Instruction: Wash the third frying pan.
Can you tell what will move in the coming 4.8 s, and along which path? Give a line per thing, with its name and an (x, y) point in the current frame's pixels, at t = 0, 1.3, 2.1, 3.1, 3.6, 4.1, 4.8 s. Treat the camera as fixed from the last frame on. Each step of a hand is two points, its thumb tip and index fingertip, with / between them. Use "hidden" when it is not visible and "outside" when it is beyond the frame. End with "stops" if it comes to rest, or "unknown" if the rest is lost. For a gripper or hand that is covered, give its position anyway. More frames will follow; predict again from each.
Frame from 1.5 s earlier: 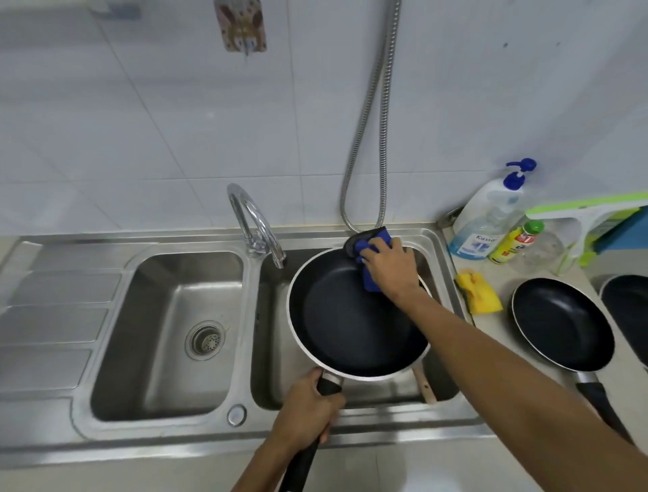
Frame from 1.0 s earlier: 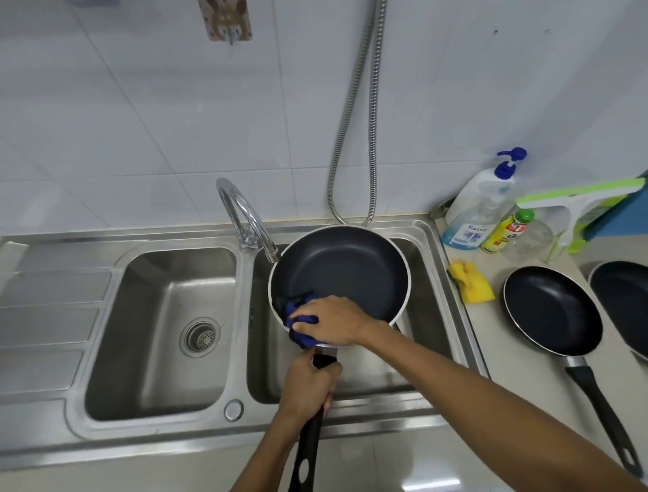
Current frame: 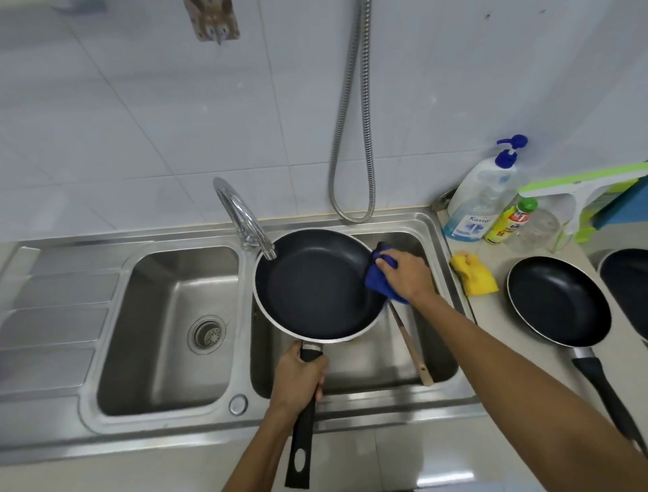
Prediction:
black frying pan: (319, 286) (336, 274) (391, 303) outside outside outside outside
blue cloth: (383, 275) (527, 375) stops
left hand: (322, 365)/(319, 362) (366, 343)/(365, 353) (437, 376)/(425, 373) outside outside outside outside
right hand: (379, 260)/(380, 257) (430, 359)/(431, 360) (472, 442)/(450, 457) outside outside outside outside

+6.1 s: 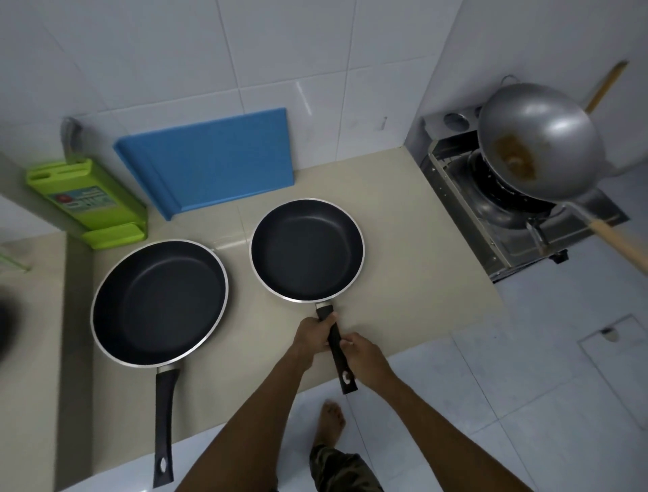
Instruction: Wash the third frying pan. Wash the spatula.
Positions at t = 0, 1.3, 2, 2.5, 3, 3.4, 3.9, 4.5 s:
black frying pan: (307, 251) hidden hidden hidden hidden hidden hidden outside
left hand: (334, 314)/(335, 330) outside outside outside outside outside outside outside
right hand: (343, 341)/(338, 342) outside outside outside outside outside outside outside

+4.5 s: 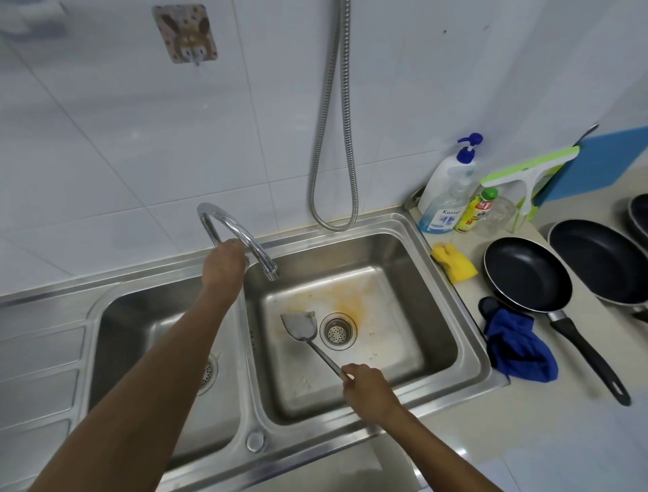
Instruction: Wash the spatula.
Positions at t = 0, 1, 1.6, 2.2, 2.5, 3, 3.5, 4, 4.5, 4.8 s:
metal spatula with wooden handle: (325, 358) (332, 334) (344, 347) (323, 355) (330, 345) (340, 331) (333, 330) (335, 346) (325, 342) (321, 338)
yellow sponge: (455, 263) (455, 263) (346, 281) (329, 272) (320, 298) (334, 275) (333, 290) (350, 254) (361, 279) (342, 282)
left hand: (233, 257)/(234, 257) (337, 314)/(349, 330) (364, 317)/(370, 326) (330, 335)/(339, 345) (334, 337)/(332, 346) (332, 348)/(332, 331) (334, 346)/(328, 329) (354, 331)/(355, 340) (339, 333)/(346, 338) (333, 326)/(341, 333)
right hand: (346, 379)/(341, 371) (407, 282)/(412, 276) (355, 288)/(355, 279) (337, 284)/(334, 273) (342, 314)/(324, 299) (346, 275)/(344, 281) (346, 292)/(340, 286) (355, 265)/(352, 251) (372, 294)/(367, 281) (353, 291)/(347, 280)

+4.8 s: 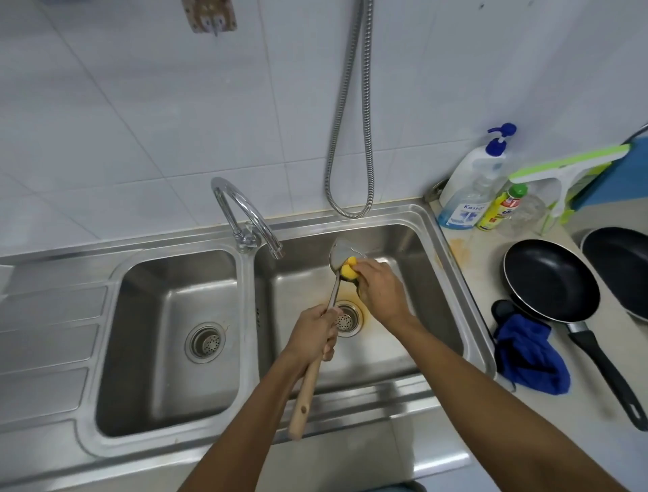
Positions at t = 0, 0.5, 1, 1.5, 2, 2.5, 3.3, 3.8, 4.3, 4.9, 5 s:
blue cloth: (531, 352) (531, 352) (531, 352) (531, 352) (531, 352) (534, 338) (359, 296) (347, 284) (355, 268) (365, 269) (369, 268)
metal spatula with wooden handle: (325, 323) (333, 335) (348, 323) (349, 318) (348, 325) (353, 340) (346, 362) (334, 356) (337, 342) stops
yellow sponge: (349, 269) (367, 260) (389, 259) (461, 244) (470, 252) stops
left hand: (334, 311)/(341, 319) (343, 322)/(347, 335) (357, 314)/(361, 323) (357, 310)/(362, 314) (357, 318)/(361, 319) (365, 334)/(367, 335) (361, 330)/(363, 337) (345, 322)/(351, 330) (353, 310)/(357, 323) (353, 319)/(355, 332) (352, 319)/(355, 332)
right hand: (359, 279)/(355, 267) (378, 266)/(374, 259) (398, 266)/(393, 260) (458, 261)/(465, 243) (462, 294)/(470, 273) (501, 349)/(519, 331) (352, 290)/(350, 283) (350, 287)/(347, 283) (352, 272)/(352, 267) (361, 275)/(358, 265) (370, 257)/(368, 249)

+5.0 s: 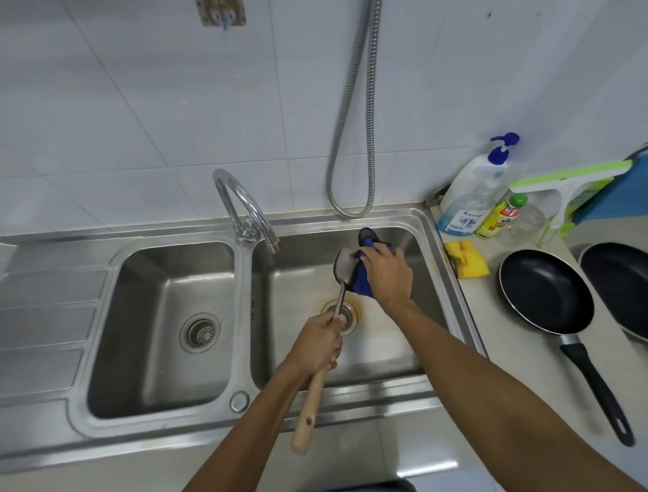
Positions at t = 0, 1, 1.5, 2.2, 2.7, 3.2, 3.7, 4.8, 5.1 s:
blue cloth: (363, 268) (370, 289) (354, 283) (337, 272) (356, 308) (351, 325) (348, 293) (367, 318) (381, 306)
metal spatula with wooden handle: (328, 338) (320, 329) (332, 313) (336, 317) (335, 313) (336, 319) (321, 327) (331, 355) (332, 371)
left hand: (343, 316)/(346, 330) (328, 317)/(324, 319) (324, 344)/(328, 311) (331, 334)/(330, 308) (333, 329)/(330, 303) (329, 331)/(332, 309) (332, 311)/(336, 316) (338, 342)/(351, 348) (341, 359)/(354, 364)
right hand: (366, 257)/(365, 250) (383, 264)/(383, 258) (352, 253)/(350, 254) (343, 291)/(334, 279) (358, 253)/(354, 261) (332, 282)/(330, 287) (370, 232)/(361, 237) (398, 274)/(364, 280) (402, 259)/(381, 269)

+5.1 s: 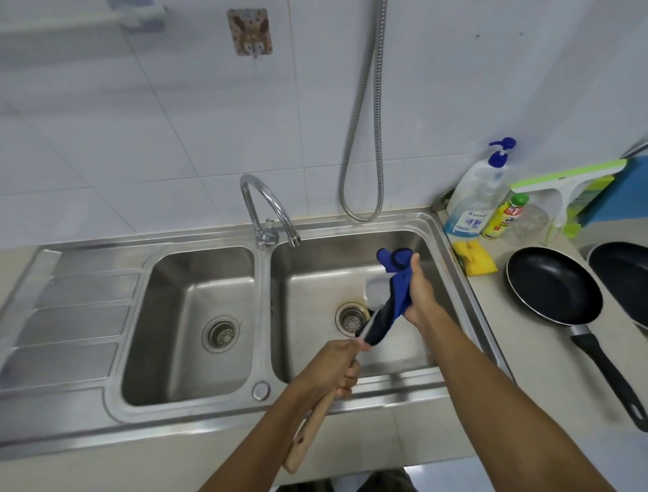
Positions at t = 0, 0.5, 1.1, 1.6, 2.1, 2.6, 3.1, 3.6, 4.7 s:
blue cloth: (393, 294) (376, 317) (523, 345) (516, 348) (527, 361) (527, 361) (527, 361) (527, 361) hidden
metal spatula with wooden handle: (349, 354) (344, 333) (344, 328) (338, 327) (339, 325) (345, 320) (429, 320) outside outside
left hand: (357, 341)/(369, 348) (350, 325)/(357, 331) (349, 322)/(359, 325) (342, 321)/(351, 325) (340, 318)/(350, 322) (341, 311)/(359, 326) (423, 309)/(431, 310) outside outside
right hand: (411, 252)/(392, 265) (387, 278)/(379, 292) (512, 312)/(525, 326) (482, 340)/(503, 321) (444, 327)/(466, 308) (356, 340)/(356, 326) (458, 357)/(448, 337) outside outside

